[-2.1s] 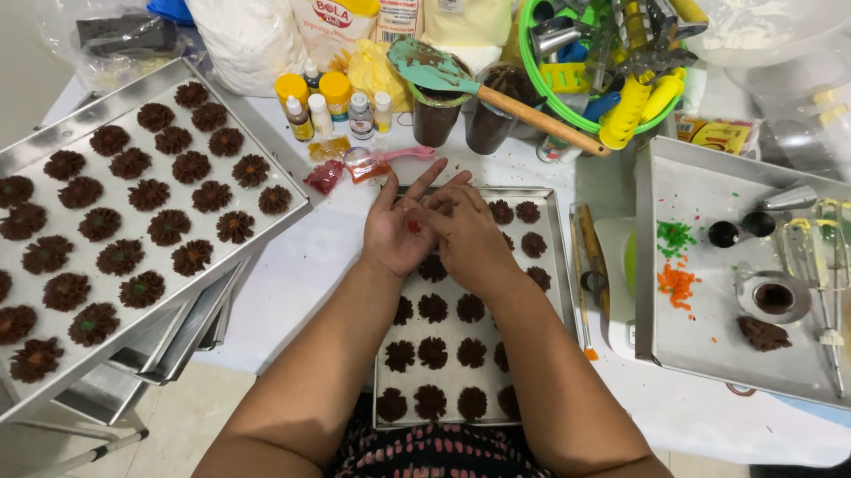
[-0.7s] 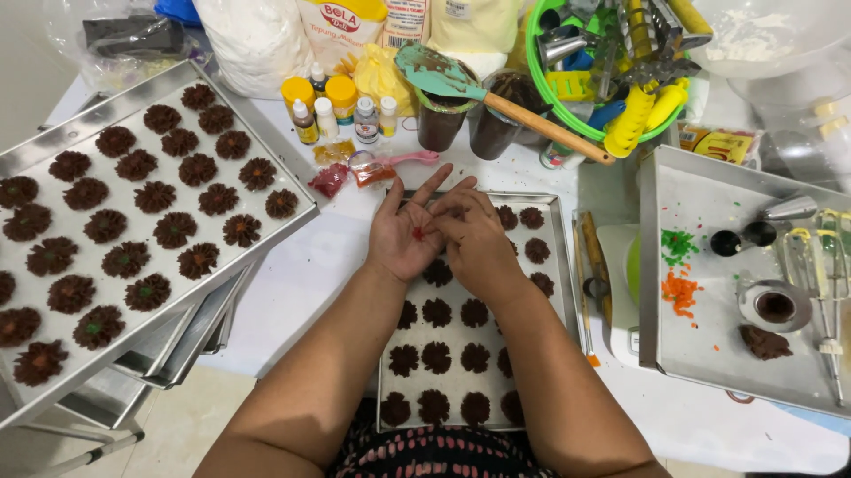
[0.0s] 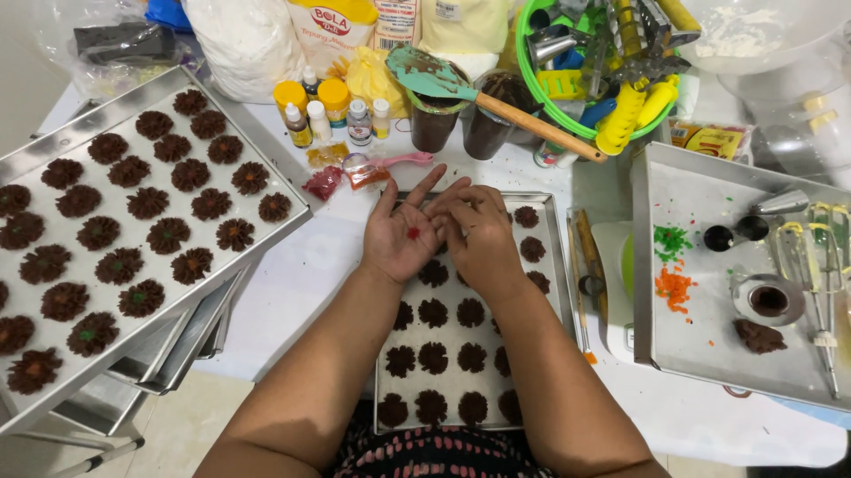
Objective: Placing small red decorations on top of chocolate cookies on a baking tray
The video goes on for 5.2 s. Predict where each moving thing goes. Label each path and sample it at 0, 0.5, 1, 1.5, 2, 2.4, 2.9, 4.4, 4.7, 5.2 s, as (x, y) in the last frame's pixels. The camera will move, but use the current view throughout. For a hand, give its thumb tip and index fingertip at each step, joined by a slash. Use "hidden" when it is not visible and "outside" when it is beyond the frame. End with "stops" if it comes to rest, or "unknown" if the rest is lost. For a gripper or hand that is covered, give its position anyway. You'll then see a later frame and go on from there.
small red decoration bits: (414, 234) (417, 236) (418, 239) (418, 239) (389, 206) (373, 201) stops
left hand: (390, 176)/(443, 166) (398, 177)/(453, 171) (400, 171)/(461, 167) (402, 179)/(451, 176) (355, 151)/(405, 133) (338, 152)/(383, 135) stops
right hand: (449, 213)/(437, 212) (429, 226)/(422, 225) (425, 232)/(420, 233) (432, 222)/(433, 219) (444, 207)/(446, 202) (454, 215)/(454, 208) (440, 241)/(440, 235) (451, 238)/(448, 234) stops

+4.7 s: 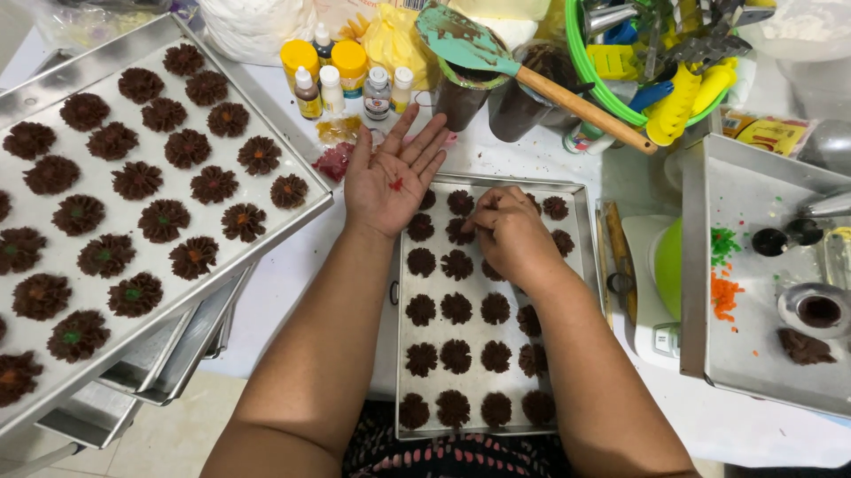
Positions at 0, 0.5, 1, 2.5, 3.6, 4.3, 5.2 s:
small red decoration bits: (396, 183) (396, 184) (396, 184) (450, 225) hidden hidden (440, 213)
left hand: (361, 125)/(414, 108) (361, 125)/(414, 108) (362, 125)/(414, 107) (434, 155)/(495, 153) (428, 149)/(496, 146) (437, 149)/(506, 150) (415, 148)/(475, 142)
right hand: (478, 230)/(469, 227) (478, 226)/(468, 227) (482, 224)/(468, 227) (477, 217)/(461, 214) (449, 225)/(454, 215) (453, 229)/(458, 221) (519, 211)/(524, 206)

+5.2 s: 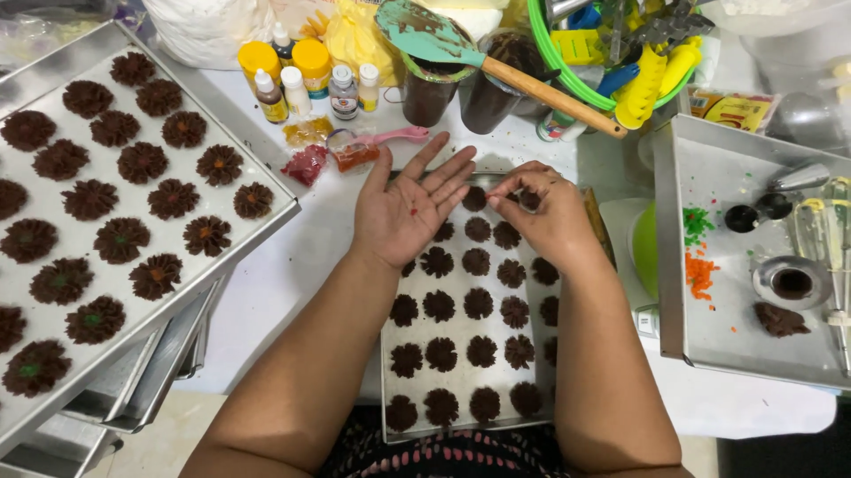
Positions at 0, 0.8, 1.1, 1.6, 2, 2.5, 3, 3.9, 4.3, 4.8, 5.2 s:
small red decoration bits: (414, 210) (398, 202) stops
tiny red decoration piece: (489, 197) (486, 225) (483, 225) stops
left hand: (383, 145)/(443, 136) (362, 138)/(422, 125) stops
right hand: (492, 203)/(497, 198) (491, 228)/(491, 220) (489, 225)/(488, 220) (484, 226)/(486, 221) (483, 225)/(486, 220) (489, 224)/(477, 222) (490, 224)/(477, 221) (493, 227)/(480, 227) (496, 222)/(487, 221) stops

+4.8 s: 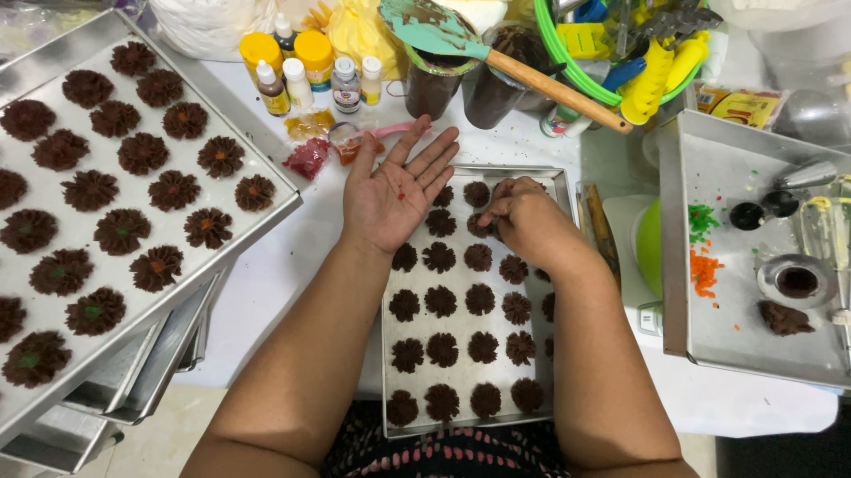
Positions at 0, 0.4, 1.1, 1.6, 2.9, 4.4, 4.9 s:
left hand: (365, 131)/(424, 119) (365, 131)/(425, 119) (368, 131)/(431, 119) (400, 143)/(469, 136) (345, 152)/(400, 130) (347, 157)/(405, 138) (347, 157)/(407, 140)
right hand: (494, 218)/(480, 218) (496, 217)/(484, 216) (494, 198)/(481, 194) (422, 216)/(424, 205) (731, 162)/(720, 173) (718, 215)/(702, 218) (723, 209)/(717, 211)

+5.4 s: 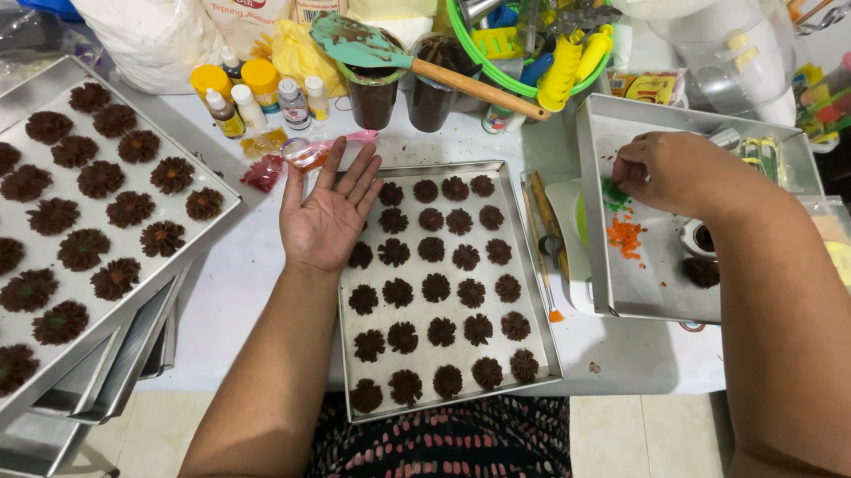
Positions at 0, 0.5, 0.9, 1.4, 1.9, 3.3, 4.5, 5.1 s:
right hand: (630, 181)/(631, 186) (641, 181)/(643, 192) (639, 185)/(645, 194) (625, 178)/(645, 186) (627, 179)/(647, 188) (638, 160)/(646, 169) (622, 164)/(613, 153) (623, 163)/(618, 158)

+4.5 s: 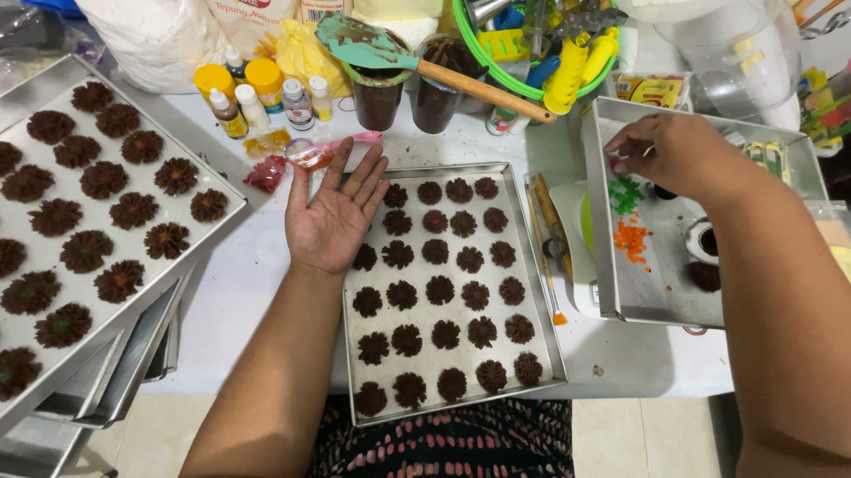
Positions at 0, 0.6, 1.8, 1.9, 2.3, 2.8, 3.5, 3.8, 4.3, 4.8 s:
tiny red decoration piece: (613, 162) (612, 162) (481, 196) (468, 200) (471, 214) (467, 216) stops
left hand: (295, 164)/(350, 144) (297, 164)/(351, 144) (280, 163)/(331, 136) stops
right hand: (625, 165)/(615, 154) (625, 163)/(621, 159) (482, 207)/(485, 201) (473, 212)/(476, 204) (475, 223)/(474, 214) (469, 220)/(467, 213) (467, 218)/(467, 212) (467, 220)/(468, 215) (467, 218)/(466, 215) (480, 217)/(472, 216)

